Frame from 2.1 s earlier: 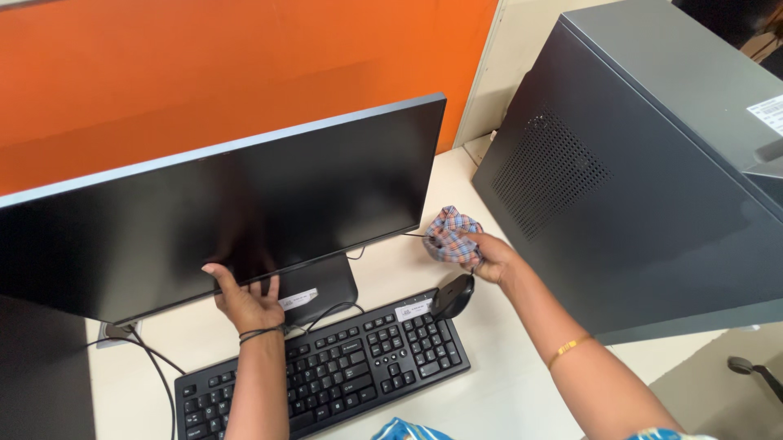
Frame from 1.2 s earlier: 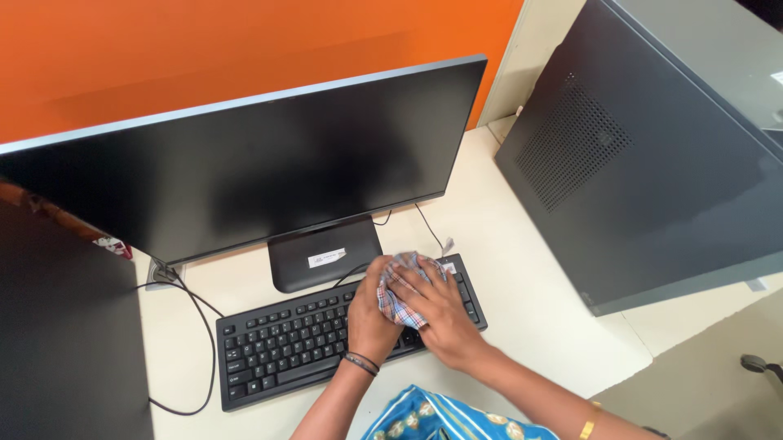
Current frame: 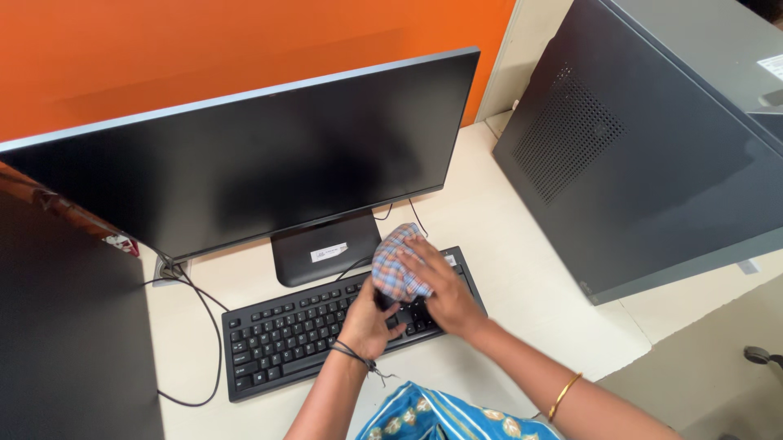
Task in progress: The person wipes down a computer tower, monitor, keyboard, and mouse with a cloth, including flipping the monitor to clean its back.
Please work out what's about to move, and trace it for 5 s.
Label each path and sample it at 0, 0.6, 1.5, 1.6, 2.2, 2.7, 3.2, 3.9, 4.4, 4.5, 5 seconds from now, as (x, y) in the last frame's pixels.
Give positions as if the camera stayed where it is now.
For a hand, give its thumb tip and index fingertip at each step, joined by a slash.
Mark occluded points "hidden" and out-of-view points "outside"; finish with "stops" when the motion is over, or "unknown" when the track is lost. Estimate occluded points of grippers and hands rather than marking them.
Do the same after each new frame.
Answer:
checkered cloth: (399, 262) (458, 254) (441, 239) (399, 247) (466, 238) (479, 247) stops
black wired mouse: (384, 296) (397, 274) (410, 301) (423, 309) (372, 283) (344, 268) (336, 248) (335, 229) stops
black flat-screen monitor: (269, 159) (269, 159) (269, 159) (269, 159) (269, 159) (269, 159) (269, 159) (269, 159) (283, 129) stops
left hand: (373, 272)/(391, 272) (399, 290)/(406, 294) (415, 336)/(399, 296) (422, 345)/(413, 305) (379, 316)/(362, 277) (347, 298)/(334, 254) (343, 269)/(324, 239) (247, 249)/(223, 272) (256, 207)/(237, 220) (256, 206)/(237, 220) (283, 254)/(268, 252)
right hand: (434, 291)/(399, 252) (457, 274)/(452, 254) (449, 243)/(440, 236) (413, 250)/(406, 245) (477, 244)/(469, 238) (475, 259)/(476, 219) (351, 262)/(341, 228) (428, 206)/(419, 211) (436, 156)/(406, 159) (436, 157)/(408, 163) (364, 230)/(360, 226)

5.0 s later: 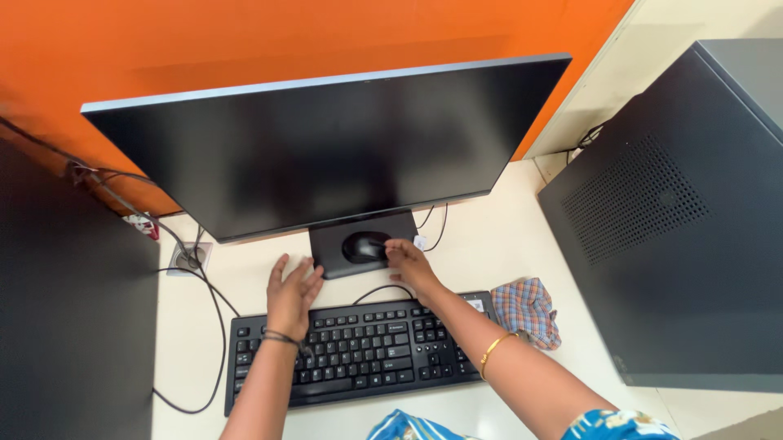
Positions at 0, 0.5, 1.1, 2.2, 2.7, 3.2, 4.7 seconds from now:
checkered cloth: (526, 310) (527, 308) (252, 403) (214, 352) (242, 346) (324, 415) outside
black keyboard: (367, 350) (367, 350) (367, 350) (367, 350) (367, 350) (367, 350) (356, 374)
left hand: (304, 264)/(287, 258) (270, 373)/(244, 348) (276, 410)/(198, 367) (268, 416)/(208, 379) (270, 417)/(223, 377) (271, 421)/(222, 381) (207, 414)/(220, 358)
right hand: (390, 251)/(385, 246) (515, 328)/(528, 299) (335, 362)/(310, 341) (281, 347)/(246, 327) (302, 342)/(279, 317) (361, 421)/(330, 412) (276, 342)/(235, 318)

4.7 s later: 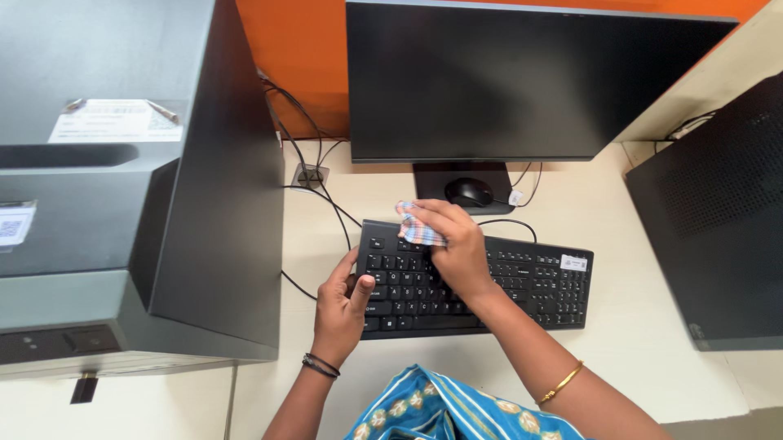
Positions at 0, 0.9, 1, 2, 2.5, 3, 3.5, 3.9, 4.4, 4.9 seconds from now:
checkered cloth: (420, 225) (487, 250) (461, 259) (399, 244) (430, 244) (447, 251) (457, 251) (459, 262) (461, 258) (469, 261)
black keyboard: (475, 282) (477, 287) (476, 289) (486, 286) (500, 285) (494, 284) stops
left hand: (375, 275)/(368, 246) (377, 278)/(362, 249) (375, 277)/(362, 250) (357, 270)/(366, 280) (372, 263)/(382, 245) (368, 260)/(379, 248) (371, 261)/(381, 254) (366, 260)/(374, 252) (371, 261)/(376, 245) (371, 262)/(374, 246)
right hand: (429, 233)/(406, 205) (474, 267)/(463, 246) (454, 291)/(435, 264) (390, 275)/(367, 264) (430, 271)/(401, 247) (449, 279)/(415, 255) (460, 280)/(427, 258) (462, 288)/(430, 267) (462, 286)/(431, 266) (467, 286)/(439, 266)

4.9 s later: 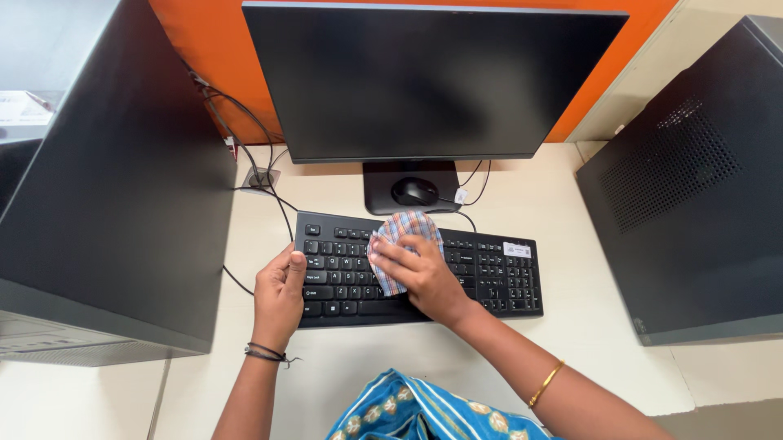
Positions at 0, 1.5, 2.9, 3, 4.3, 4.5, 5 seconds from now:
checkered cloth: (405, 249) (438, 246) (412, 230) (415, 242) (445, 233) (445, 241) (456, 252)
black keyboard: (422, 270) (424, 277) (389, 277) stops
left hand: (301, 251)/(312, 237) (308, 253)/(312, 241) (265, 250)/(269, 240) (267, 249)/(269, 238) (265, 250)/(268, 243) stops
right hand: (405, 275)/(373, 255) (441, 271)/(409, 245) (411, 253)/(383, 230) (417, 265)/(386, 240) (442, 254)/(415, 223) (443, 265)/(416, 232) (459, 277)/(429, 251)

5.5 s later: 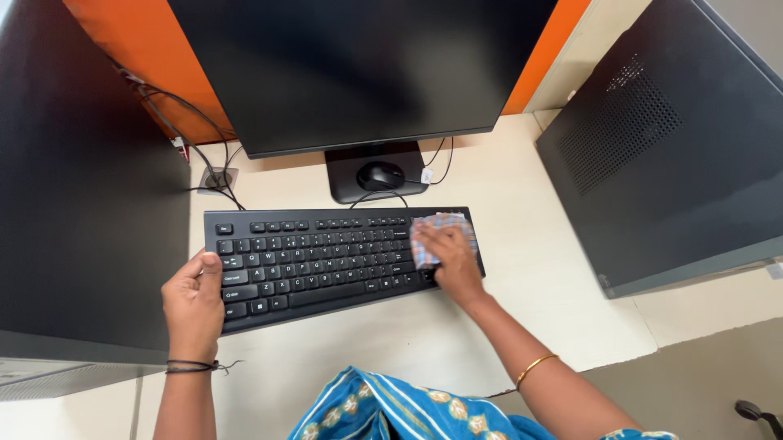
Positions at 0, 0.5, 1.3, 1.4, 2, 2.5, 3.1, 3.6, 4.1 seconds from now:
checkered cloth: (442, 237) (427, 220) (315, 234) (281, 233) (457, 242) (434, 250) (286, 252) (393, 247) (427, 226)
black keyboard: (350, 263) (351, 262) (372, 255) (370, 254) (363, 264) (363, 263) (376, 253) (370, 259) (375, 253)
left hand: (214, 251)/(223, 245) (218, 251)/(219, 240) (219, 259)/(241, 242) (223, 259)/(240, 240) (225, 260)/(241, 254) (223, 262)/(240, 264) (224, 263)/(255, 255) (229, 260)/(253, 258) (239, 255)/(258, 275)
right hand: (447, 265)/(416, 234) (431, 243)/(401, 217) (324, 257)/(274, 242) (284, 263)/(231, 251) (455, 263)/(430, 233) (432, 271)/(411, 247) (294, 269)/(247, 262) (399, 273)/(365, 252) (428, 247)/(402, 218)

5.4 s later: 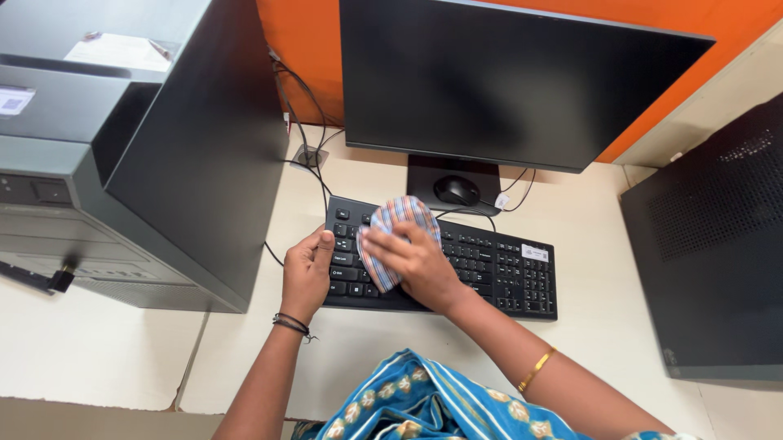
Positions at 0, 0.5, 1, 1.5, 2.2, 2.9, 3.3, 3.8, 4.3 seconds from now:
checkered cloth: (398, 238) (396, 228) (410, 230) (413, 242) (467, 257) (506, 296) (506, 266) (469, 263) (469, 263)
black keyboard: (444, 262) (445, 260) (447, 261) (445, 261) (439, 268) (423, 276) (421, 278) (421, 282) (414, 278)
left hand: (330, 231)/(339, 220) (330, 230)/(338, 220) (332, 231)/(340, 221) (333, 229)/(339, 218) (324, 238)/(329, 234) (308, 243)/(320, 253) (309, 245)/(318, 253) (300, 244)/(316, 261) (291, 254)/(303, 263)
right hand: (401, 263)/(365, 243) (395, 247)/(359, 224) (409, 252)/(374, 230) (409, 266)/(378, 240) (465, 285)/(443, 252) (495, 320)/(482, 289) (509, 274)/(509, 247) (536, 346)/(535, 348) (526, 309)/(522, 315)

